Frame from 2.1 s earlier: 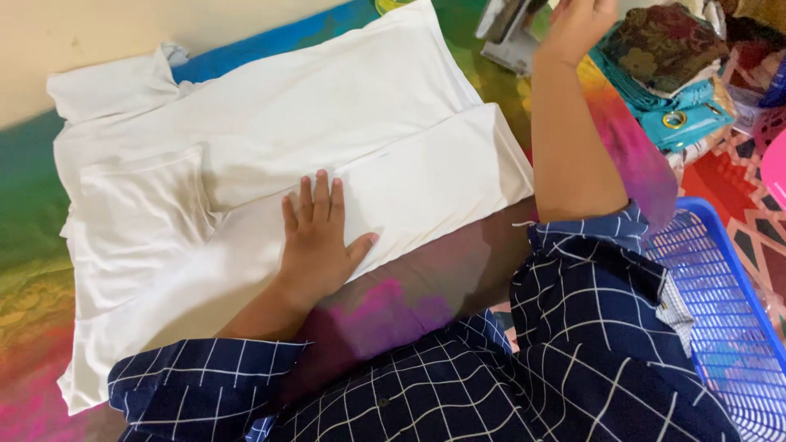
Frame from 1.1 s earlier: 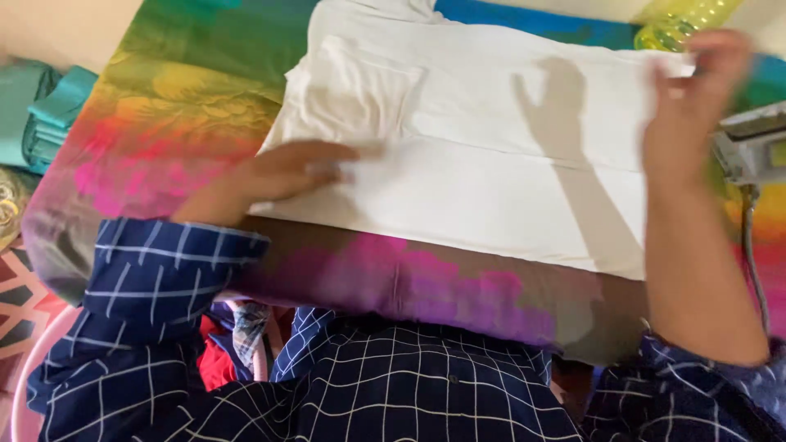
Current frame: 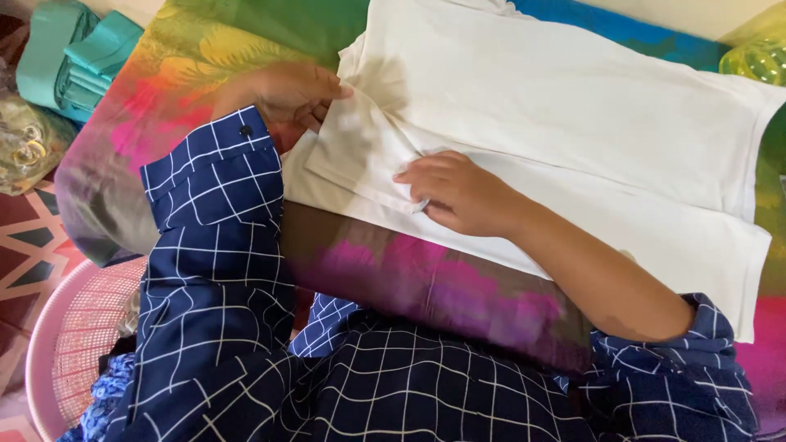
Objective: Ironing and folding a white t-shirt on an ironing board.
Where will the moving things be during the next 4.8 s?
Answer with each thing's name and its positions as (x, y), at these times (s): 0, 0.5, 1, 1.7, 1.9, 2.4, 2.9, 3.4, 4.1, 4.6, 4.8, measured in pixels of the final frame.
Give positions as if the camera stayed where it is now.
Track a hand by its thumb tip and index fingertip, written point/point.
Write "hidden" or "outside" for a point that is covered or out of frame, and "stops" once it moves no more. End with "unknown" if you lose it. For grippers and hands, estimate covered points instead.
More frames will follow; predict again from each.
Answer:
white t-shirt: (534, 153) (536, 154) (543, 155) (540, 162) (538, 155) (520, 168) (523, 178) (526, 166) (519, 161) (526, 160) (540, 177)
left hand: (327, 70)/(356, 120) (339, 129)/(340, 124) (352, 78)/(350, 78) (365, 75)/(348, 83) (368, 58)/(355, 59) (394, 8)/(378, 7) outside outside outside/(514, 7) (527, 22)/(550, 25) (506, 59)/(510, 52)
right hand: (421, 207)/(417, 201) (421, 234)/(420, 208) (457, 164)/(452, 149) (646, 157)/(654, 142) (689, 160)/(707, 144) (758, 121)/(736, 93) (769, 107)/(765, 109) (785, 105)/(782, 85) (770, 107)/(766, 85) (751, 137)/(746, 123) (723, 222)/(756, 227)

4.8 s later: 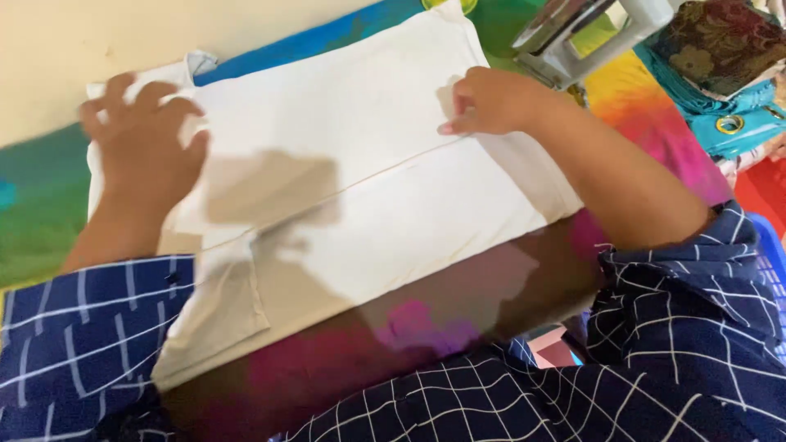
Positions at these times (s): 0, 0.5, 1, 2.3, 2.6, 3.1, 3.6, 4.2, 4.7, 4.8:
white t-shirt: (325, 184) (358, 172) (330, 175) (305, 178) (304, 175) (301, 192) (334, 190) (326, 179) (331, 187) (328, 193)
steel clothes iron with grey handle: (587, 34) (587, 34) (587, 34) (587, 34) (587, 34) (587, 34) (587, 34) (546, 17) (424, 150) (420, 153)
left hand: (197, 132)/(200, 124) (321, 127)/(320, 119) (516, 100)/(523, 91) (463, 28)/(449, 12) (459, 6)/(460, 1) (492, 66)/(488, 26) (426, 105)/(405, 66) (102, 217)/(75, 226) (96, 217)/(87, 233) (86, 216)/(78, 232)
right hand: (446, 129)/(468, 116) (543, 123)/(567, 131) (561, 145)/(569, 144) (527, 138)/(549, 123) (527, 139)/(552, 122) (534, 138)/(553, 124) (600, 79)/(648, 56) (562, 2)/outside (400, 161)/(407, 133) (396, 164)/(404, 137)

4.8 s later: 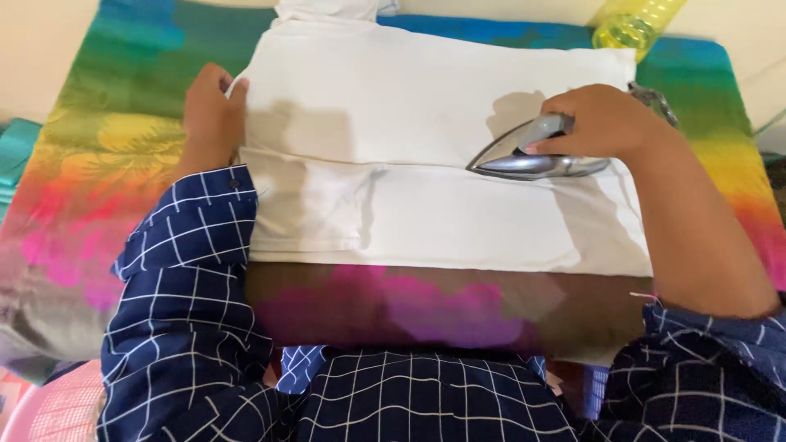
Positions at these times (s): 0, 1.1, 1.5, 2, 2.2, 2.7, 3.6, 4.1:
white t-shirt: (436, 153) (431, 148) (431, 143) stops
steel clothes iron with grey handle: (547, 151) (436, 123) (392, 114) (347, 99) (333, 82) (331, 91) (330, 79) (321, 68)
left hand: (241, 80)/(229, 90) (230, 75)/(223, 73) (228, 75)/(220, 74) (221, 74)/(215, 73) (214, 69)/(211, 74) (237, 48)/(219, 52) (236, 25)/(224, 34) (224, 12)/(220, 24)
right hand: (530, 148)/(545, 128) (398, 115)/(427, 103) (345, 106)/(375, 91) (299, 89)/(329, 72) (285, 66)/(314, 51) (279, 80)/(305, 60) (282, 64)/(312, 42) (274, 51)/(302, 25)

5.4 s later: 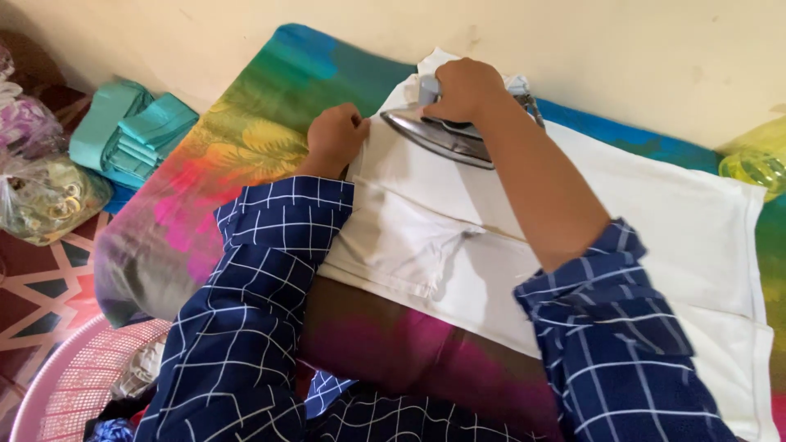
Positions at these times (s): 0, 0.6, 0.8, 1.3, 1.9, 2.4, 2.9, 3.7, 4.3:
white t-shirt: (534, 231) (555, 228) stops
steel clothes iron with grey handle: (450, 130) (489, 148) (515, 165) (569, 155) (622, 169) (663, 215) (699, 223) (761, 246) outside
left hand: (368, 121)/(357, 131) (366, 118)/(370, 112) (432, 118)/(443, 108) (488, 153)/(476, 118) (489, 152)/(477, 118) (491, 152)/(479, 117) (493, 153)/(481, 118) (498, 155)/(483, 120) (501, 155)/(487, 121)
right hand: (421, 116)/(449, 101) (461, 127)/(490, 112) (485, 146)/(518, 134) (546, 127)/(579, 125) (601, 137)/(641, 136) (639, 186)/(682, 183) (676, 190)/(726, 188) (736, 220)/(776, 202) outside

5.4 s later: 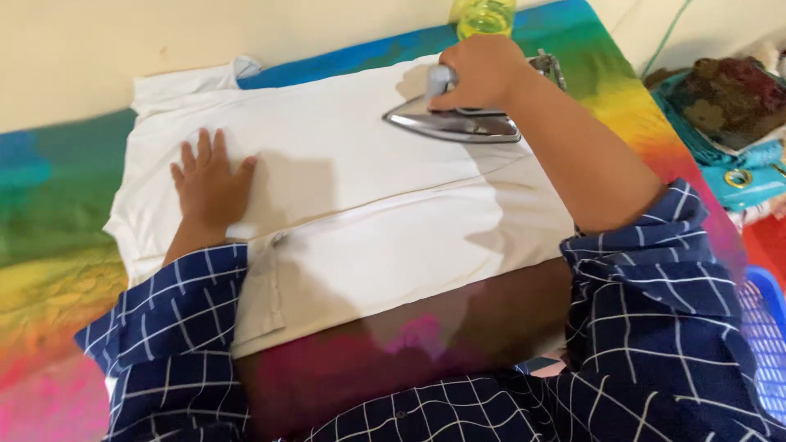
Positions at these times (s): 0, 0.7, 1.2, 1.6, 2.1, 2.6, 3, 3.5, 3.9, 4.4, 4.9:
white t-shirt: (338, 203) (338, 203) (338, 203) (338, 203) (338, 203) (338, 203) (325, 185) (310, 186) (316, 177) (332, 178) (327, 175)
steel clothes iron with grey handle: (461, 117) (424, 131) (373, 144) (346, 114) (315, 136) (292, 138) (258, 126) (233, 127) (230, 136) (212, 126) (210, 138)
left hand: (251, 158)/(217, 132) (250, 158)/(215, 131) (250, 159)/(215, 131) (248, 160)/(213, 132) (232, 161)/(213, 132) (192, 161)/(161, 142) (143, 121)/(137, 126) (117, 95)/(113, 107) (117, 92)/(114, 102) (131, 113)/(124, 131) (120, 99)/(119, 117)
right hand: (432, 106)/(454, 84) (394, 124)/(419, 100) (345, 143)/(366, 120) (320, 105)/(339, 84) (280, 132)/(302, 101) (255, 140)/(274, 108) (217, 125)/(242, 99) (190, 120)/(216, 93) (188, 138)/(212, 108) (170, 118)/(191, 95) (164, 133)/(184, 105)

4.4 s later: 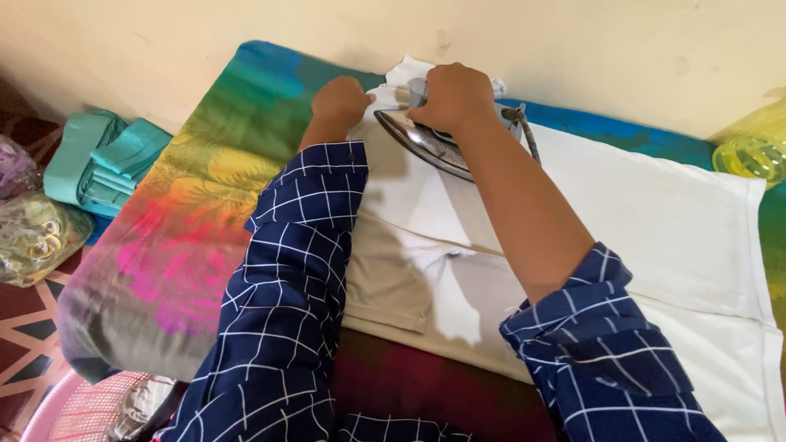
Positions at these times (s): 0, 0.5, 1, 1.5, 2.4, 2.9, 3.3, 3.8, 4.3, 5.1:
white t-shirt: (534, 246) (539, 244) (537, 246) (524, 241) (508, 249) (525, 252) (531, 259) stops
steel clothes iron with grey handle: (436, 139) (430, 148) (460, 190) (455, 166) (430, 193) (424, 201) (488, 238) (520, 234) (546, 227) (644, 263)
left hand: (374, 96)/(359, 106) (376, 83)/(365, 96) (376, 88)/(365, 101) (363, 119)/(350, 118) (344, 132)/(333, 139) (343, 135)/(333, 139) (363, 150)/(355, 139) (451, 180)/(447, 170) (448, 191)/(445, 163) (452, 196)/(450, 168)
right hand: (411, 118)/(437, 108) (402, 128)/(428, 113) (430, 178)/(461, 159) (427, 148)/(457, 132) (399, 185)/(429, 162) (391, 190)/(420, 169) (458, 223)/(492, 207) (488, 219)/(521, 204) (521, 208)/(558, 198) (617, 243)/(665, 239)

